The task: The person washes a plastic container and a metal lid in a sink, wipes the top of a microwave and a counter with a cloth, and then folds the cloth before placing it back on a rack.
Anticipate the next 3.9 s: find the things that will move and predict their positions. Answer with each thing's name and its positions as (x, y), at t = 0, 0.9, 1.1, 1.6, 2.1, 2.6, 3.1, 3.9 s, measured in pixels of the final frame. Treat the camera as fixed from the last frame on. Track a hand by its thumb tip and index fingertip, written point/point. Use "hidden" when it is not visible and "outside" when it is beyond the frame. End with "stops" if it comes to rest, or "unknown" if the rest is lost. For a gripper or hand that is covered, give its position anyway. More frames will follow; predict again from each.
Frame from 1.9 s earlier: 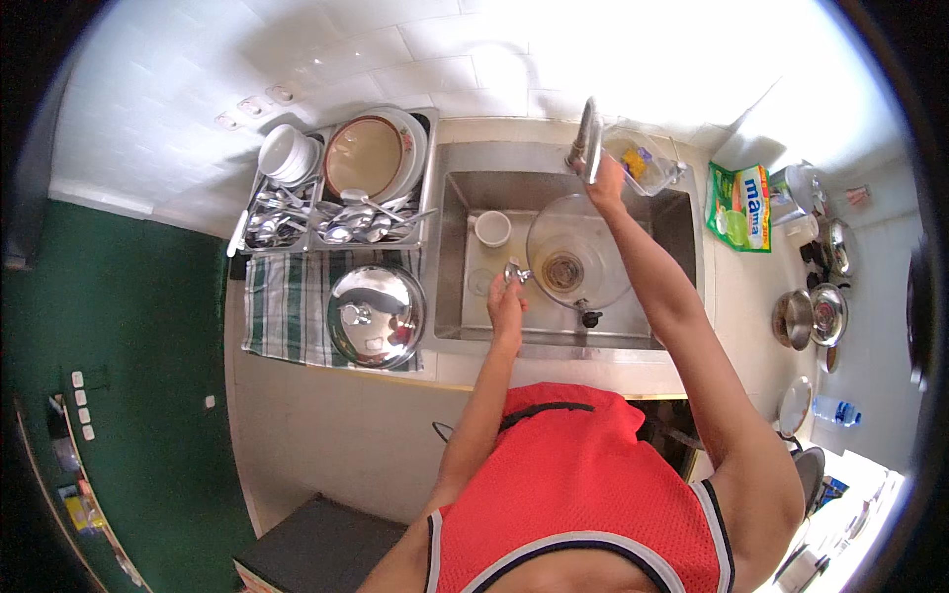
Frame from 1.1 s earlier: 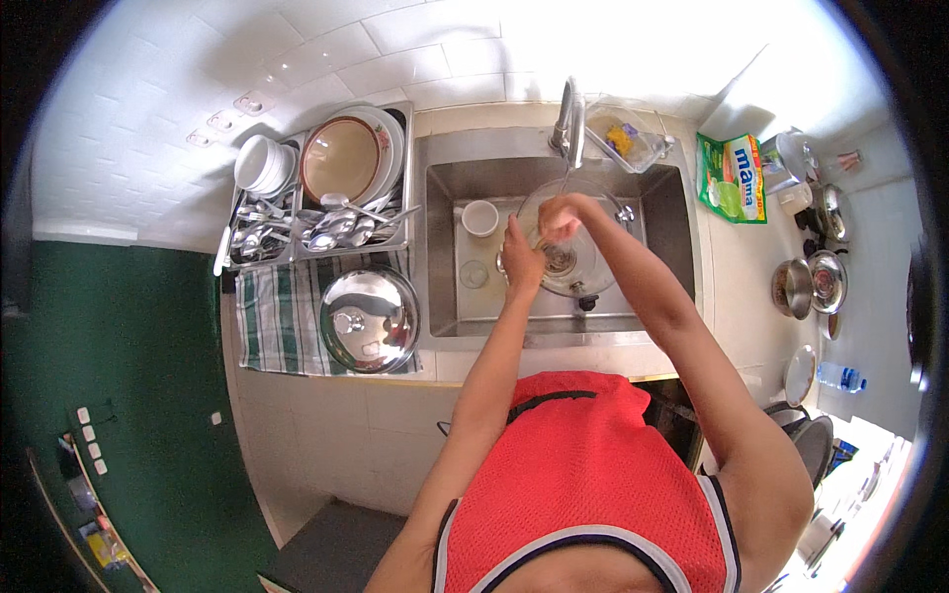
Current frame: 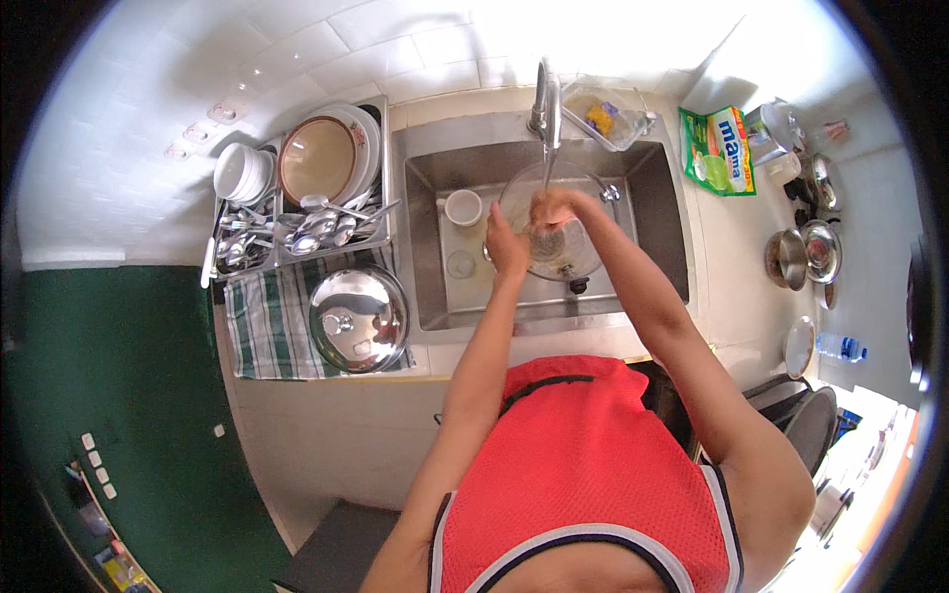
left hand: (519, 230)/(494, 201) (492, 230)/(473, 199) (529, 210)/(526, 179) (507, 171)/(533, 176) (497, 224)/(482, 212) (497, 218)/(493, 213) (509, 215)/(504, 210) (505, 216)/(501, 209)
right hand: (529, 214)/(535, 217) (521, 225)/(525, 226) (537, 188)/(538, 193) (518, 195)/(521, 181) (511, 230)/(518, 229) (564, 226)/(569, 224) (569, 235)/(578, 236) (522, 199)/(525, 195)

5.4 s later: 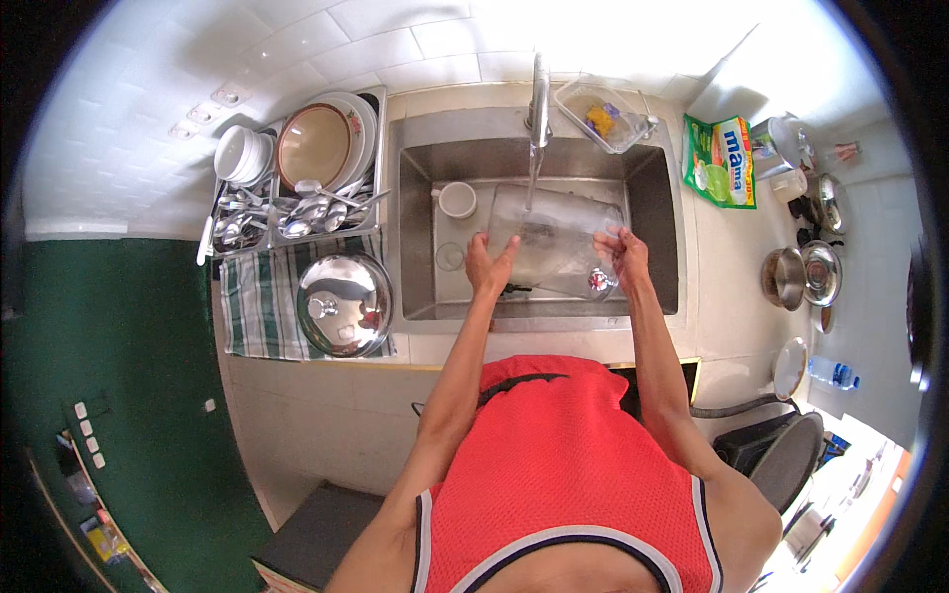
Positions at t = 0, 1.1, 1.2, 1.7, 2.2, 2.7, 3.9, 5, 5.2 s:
clear plastic drink dispenser container: (553, 242) (566, 237) (558, 240) (534, 236) (554, 242) (620, 261) (647, 289) (373, 445) (320, 484)
left hand: (517, 239)/(486, 236) (481, 195)/(493, 206) (466, 201)/(483, 206) (425, 203)/(445, 206) (451, 210)/(468, 212) (572, 240)/(537, 203) (652, 329)/(651, 246) (342, 518)/(294, 506) (313, 550)/(284, 550)
right hand: (623, 226)/(607, 228) (654, 235)/(645, 265) (648, 230)/(642, 262) (611, 240)/(606, 261) (644, 245)/(643, 266) (708, 262)/(696, 267) (667, 280)/(651, 277) (488, 324)/(460, 303) (366, 367)/(351, 353)

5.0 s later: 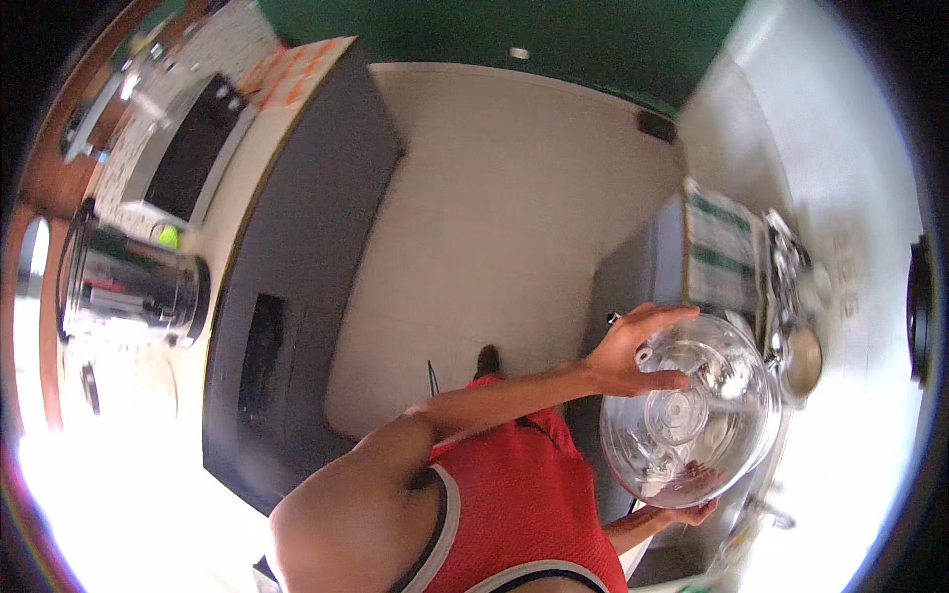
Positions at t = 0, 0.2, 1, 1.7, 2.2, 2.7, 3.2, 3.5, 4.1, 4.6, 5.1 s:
clear plastic drink dispenser container: (691, 411) (643, 305) (223, 76) (126, 139) (125, 152) (123, 141) (126, 141) (127, 136) (130, 137) (130, 137) hidden
left hand: (680, 386)/(691, 309) (594, 270)/(575, 194) (181, 116)/(167, 120) (98, 156)/(89, 169) (86, 170)/(82, 179) (106, 148)/(91, 160) (106, 147)/(91, 152) (108, 138)/(94, 145) (249, 189)/(238, 208) (300, 235)/(291, 251) (478, 333)/(490, 354)
right hand: (711, 494)/(721, 472) (701, 382)/(713, 372) (292, 53)/(287, 63) (157, 106)/(156, 125) (152, 123)/(153, 143) (168, 133)/(165, 130) (167, 134)/(162, 127) (170, 133)/(163, 125) (236, 163)/(227, 165) (273, 206)/(264, 213) (428, 330)/(432, 350)

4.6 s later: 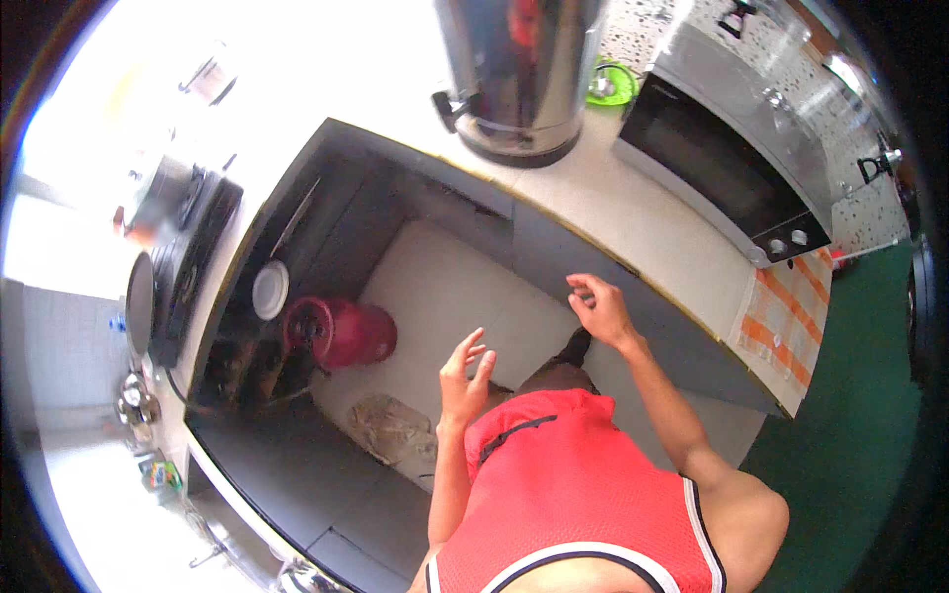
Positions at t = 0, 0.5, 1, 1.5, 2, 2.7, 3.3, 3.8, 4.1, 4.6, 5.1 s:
domed steel lid with knob: hidden (305, 585) (305, 585) (309, 584) (257, 554) (241, 522) (234, 528) (249, 534) (243, 523) stops
left hand: (488, 353)/(478, 331) (340, 481)/(334, 475) (327, 535)/(333, 537) (308, 585)/outside (246, 551)/(252, 557) (241, 526)/(251, 545) (254, 540)/(255, 534) (240, 527)/(245, 534) (237, 523)/(241, 532) (234, 521)/(239, 527) (248, 533)/(243, 527)
right hand: (570, 299)/(567, 280) (362, 441)/(351, 433) (281, 502)/(276, 503) (296, 550)/(296, 553) (239, 539)/(238, 542) (225, 514)/(229, 508) (226, 527)/(225, 520) (245, 523)/(249, 519) (248, 528)/(251, 524) (218, 513)/(218, 515) (221, 501)/(227, 500)

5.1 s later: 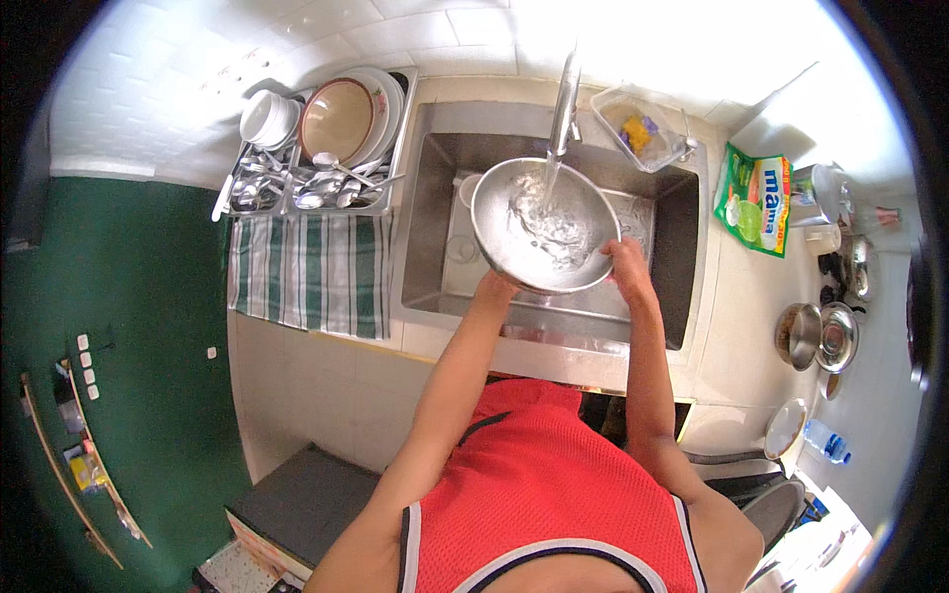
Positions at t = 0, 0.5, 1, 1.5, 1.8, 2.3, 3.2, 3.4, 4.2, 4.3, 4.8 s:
domed steel lid with knob: (546, 225) (518, 234) (467, 243) (462, 244) (458, 265) (410, 338) (268, 560) outside outside outside outside
left hand: (521, 221)/(543, 214) (468, 208)/(464, 223) (463, 228)/(445, 240) (467, 274)/(446, 292) (468, 298)/(450, 313) (404, 383)/(389, 392) (278, 574)/(284, 584) outside outside outside outside
right hand: (605, 246)/(598, 247) (523, 295)/(520, 292) (561, 258)/(560, 254) (559, 290)/(562, 278) (551, 300)/(553, 286) (517, 295)/(503, 287) (248, 536)/(242, 525) (253, 578)/(234, 570) outside outside outside

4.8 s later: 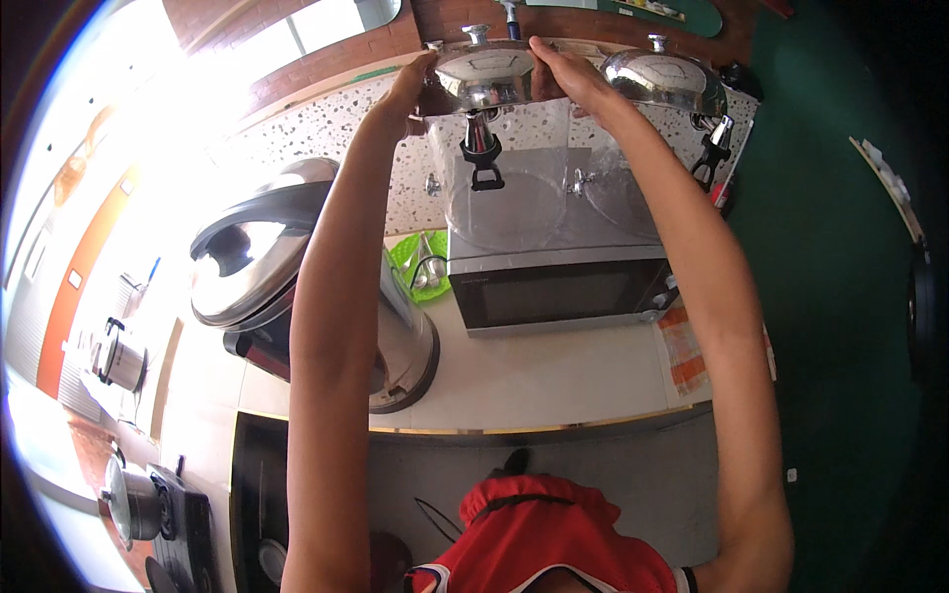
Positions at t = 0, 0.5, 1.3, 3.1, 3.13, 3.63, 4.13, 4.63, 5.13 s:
domed steel lid with knob: (486, 74) (524, 67) hidden hidden hidden hidden hidden hidden hidden
left hand: (436, 47)/(436, 80) (440, 29)/(426, 61) (582, 455)/(593, 441) outside outside unknown
right hand: (529, 39)/(533, 82) (567, 43)/(577, 47) (655, 544)/(673, 542) outside outside unknown

